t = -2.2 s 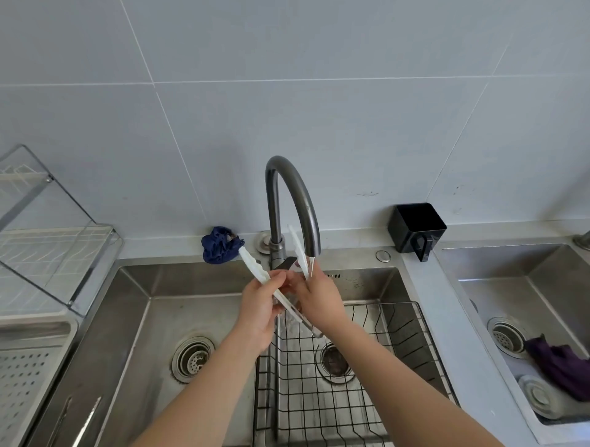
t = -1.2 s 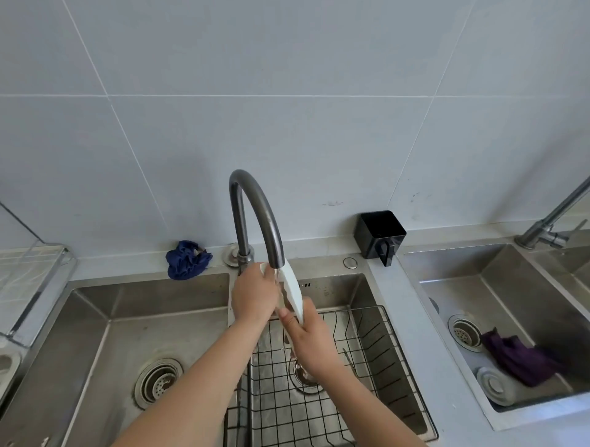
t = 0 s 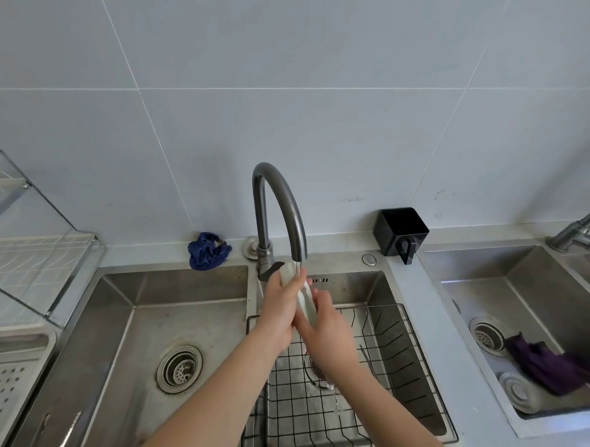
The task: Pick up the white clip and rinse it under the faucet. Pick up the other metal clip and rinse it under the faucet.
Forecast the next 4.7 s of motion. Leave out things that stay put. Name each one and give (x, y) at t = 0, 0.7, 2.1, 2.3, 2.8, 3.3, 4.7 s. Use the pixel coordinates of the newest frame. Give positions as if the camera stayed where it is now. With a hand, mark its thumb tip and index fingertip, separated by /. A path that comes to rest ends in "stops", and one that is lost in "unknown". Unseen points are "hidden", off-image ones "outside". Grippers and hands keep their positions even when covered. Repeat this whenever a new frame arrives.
white tongs: (305, 302) (349, 370) (348, 392) stops
metal tongs: (57, 431) (57, 431) (57, 431) (57, 431) outside (63, 432) (274, 332)
left hand: (304, 269)/(304, 271) (275, 335)/(280, 321) outside/(95, 426) outside outside outside/(97, 440) (277, 349)/(286, 351)
right hand: (292, 304)/(308, 306) (332, 375)/(362, 360) (235, 365)/(241, 340) (219, 365)/(225, 337) (235, 376)/(232, 357) (233, 376)/(232, 353) (287, 305)/(282, 315)

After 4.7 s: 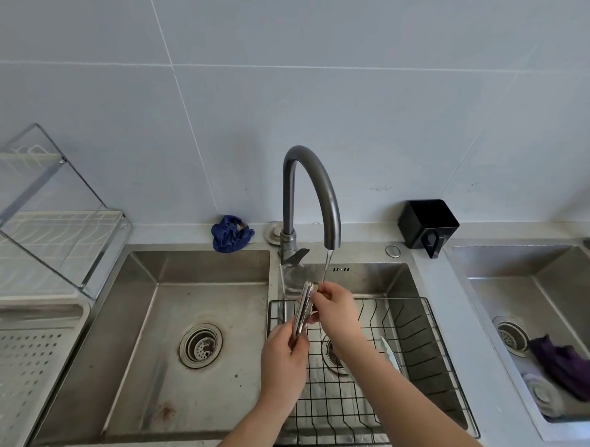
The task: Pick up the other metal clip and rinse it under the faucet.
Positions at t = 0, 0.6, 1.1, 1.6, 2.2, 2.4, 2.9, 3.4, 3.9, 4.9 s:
metal tongs: (301, 318) (301, 312) (302, 327) (318, 318) (310, 323) (310, 324) (306, 325) (300, 320) (318, 298) (305, 309)
left hand: (301, 334)/(311, 337) (304, 326)/(311, 328) (308, 326)/(316, 324) (312, 305)/(328, 308) (310, 312)/(326, 313) (310, 312)/(326, 312) (307, 312)/(323, 314) (313, 310)/(325, 318) (329, 314)/(324, 292) (317, 303)/(315, 312)
right hand: (312, 292)/(306, 302) (316, 273)/(318, 297) (317, 285)/(308, 284) (321, 284)/(315, 273) (313, 282)/(307, 275) (314, 271)/(306, 278) (313, 274)/(303, 277) (312, 276)/(301, 267) (331, 263)/(320, 265) (320, 258)/(312, 277)

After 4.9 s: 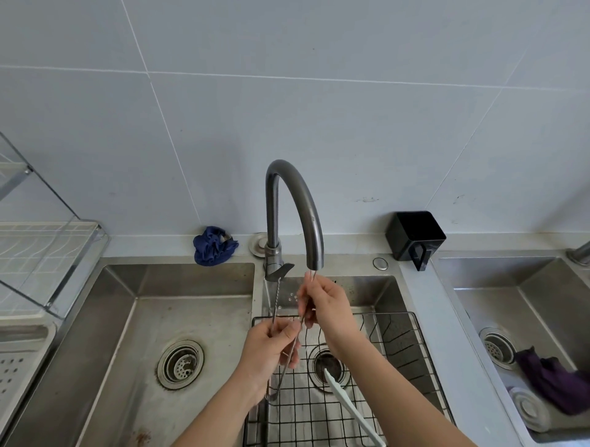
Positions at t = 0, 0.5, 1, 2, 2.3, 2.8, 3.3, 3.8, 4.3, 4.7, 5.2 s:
metal tongs: (287, 332) (290, 336) (294, 335) (313, 310) (308, 297) (274, 277) (298, 301) (317, 349) (300, 406) (315, 418) (315, 418)
left hand: (300, 323)/(299, 332) (307, 324)/(304, 335) (310, 317)/(305, 332) (304, 275)/(315, 275) (304, 254)/(309, 265) (294, 261)/(297, 275) (301, 286)/(301, 287) (273, 311)/(276, 304) (292, 266)/(292, 256) (288, 263)/(286, 276) (289, 259)/(283, 275)
right hand: (304, 275)/(295, 295) (312, 277)/(299, 291) (294, 296)/(293, 282) (317, 317)/(308, 314) (308, 299)/(311, 315) (287, 288)/(286, 302) (295, 332)/(300, 316) (302, 366)/(325, 356) (290, 423)/(325, 399) (310, 352)/(320, 337) (324, 324)/(332, 298)

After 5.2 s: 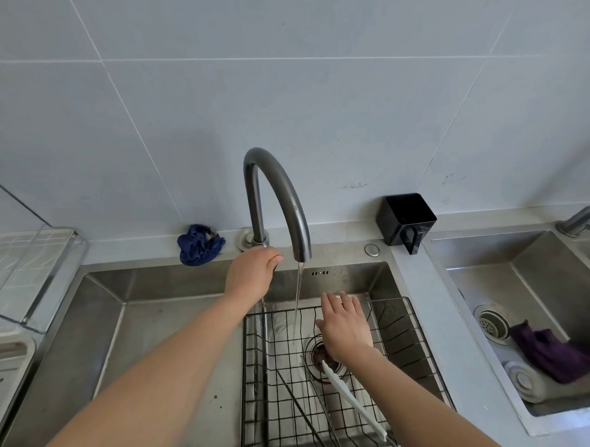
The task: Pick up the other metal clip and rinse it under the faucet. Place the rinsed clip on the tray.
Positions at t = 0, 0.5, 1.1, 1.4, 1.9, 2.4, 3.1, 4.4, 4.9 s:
white tongs: (354, 400) (354, 400) (354, 400) (354, 400) outside outside (299, 424) outside outside
metal tongs: (310, 410) (310, 410) (310, 410) (310, 410) (320, 428) (307, 409) (248, 383) outside outside
left hand: (277, 253)/(271, 270) (274, 247)/(273, 264) (270, 267)/(265, 254) (274, 339)/(274, 337) (329, 394)/(278, 360) (325, 409)/(276, 374) (265, 387)/(226, 350) outside outside
right hand: (318, 316)/(325, 289) (318, 318)/(324, 289) (320, 319)/(325, 289) (341, 331)/(341, 315) (340, 402)/(352, 382) (358, 395)/(360, 399) (308, 364)/(315, 370) outside outside

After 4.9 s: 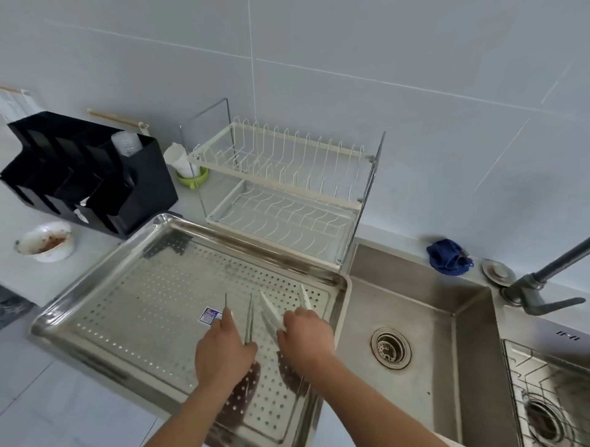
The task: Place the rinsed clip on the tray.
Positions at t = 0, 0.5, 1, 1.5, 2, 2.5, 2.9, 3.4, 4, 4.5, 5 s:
white tongs: (289, 323) (279, 330) (286, 329) stops
metal tongs: hidden hidden outside outside outside outside outside outside outside (573, 384) (497, 366)
left hand: (254, 339)/(226, 310) (246, 340)/(229, 306) (277, 326)/(264, 292) (334, 337)/(328, 297) (463, 397)/(452, 352) (587, 444)/(567, 393) (577, 422)/(558, 382) (552, 425)/(534, 383) (547, 425)/(532, 385) (535, 394)/(509, 349) (471, 412)/(436, 364)
right hand: (280, 325)/(287, 328) (275, 323)/(281, 317) (294, 321)/(301, 312) (353, 334)/(362, 326) (494, 400)/(504, 394) outside outside outside outside outside (534, 403)/(532, 364)

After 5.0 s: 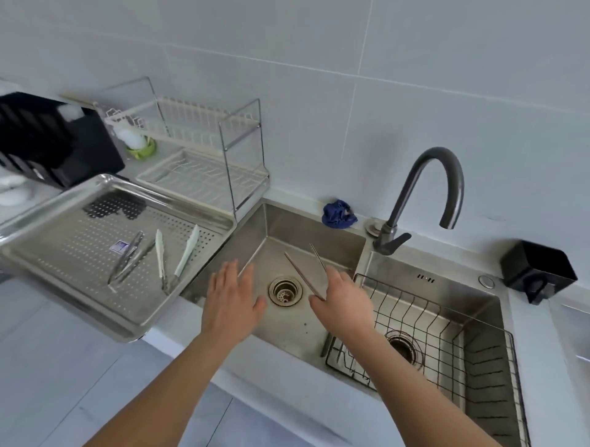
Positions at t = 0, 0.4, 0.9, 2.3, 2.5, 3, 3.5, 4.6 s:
metal tongs: (127, 260) (127, 260) (127, 260) (117, 249) (115, 248) (102, 244) (101, 239) (94, 233)
metal tongs: (312, 275) (211, 271) (122, 260) (128, 248) (135, 254) (120, 247) (113, 241) (109, 241)
left hand: (262, 293)/(247, 261) (146, 301)/(132, 271) (76, 289)/(68, 263) (106, 225)/(103, 223) (104, 230)/(104, 227) (96, 225)/(107, 216) (96, 221)/(106, 217) (92, 216)/(101, 205)
right hand: (312, 290)/(325, 267) (204, 286)/(220, 261) (110, 277)/(132, 256) (118, 243)/(131, 242) (120, 260)/(137, 257) (107, 247)/(131, 243) (102, 240)/(125, 237) (155, 253)/(183, 243)

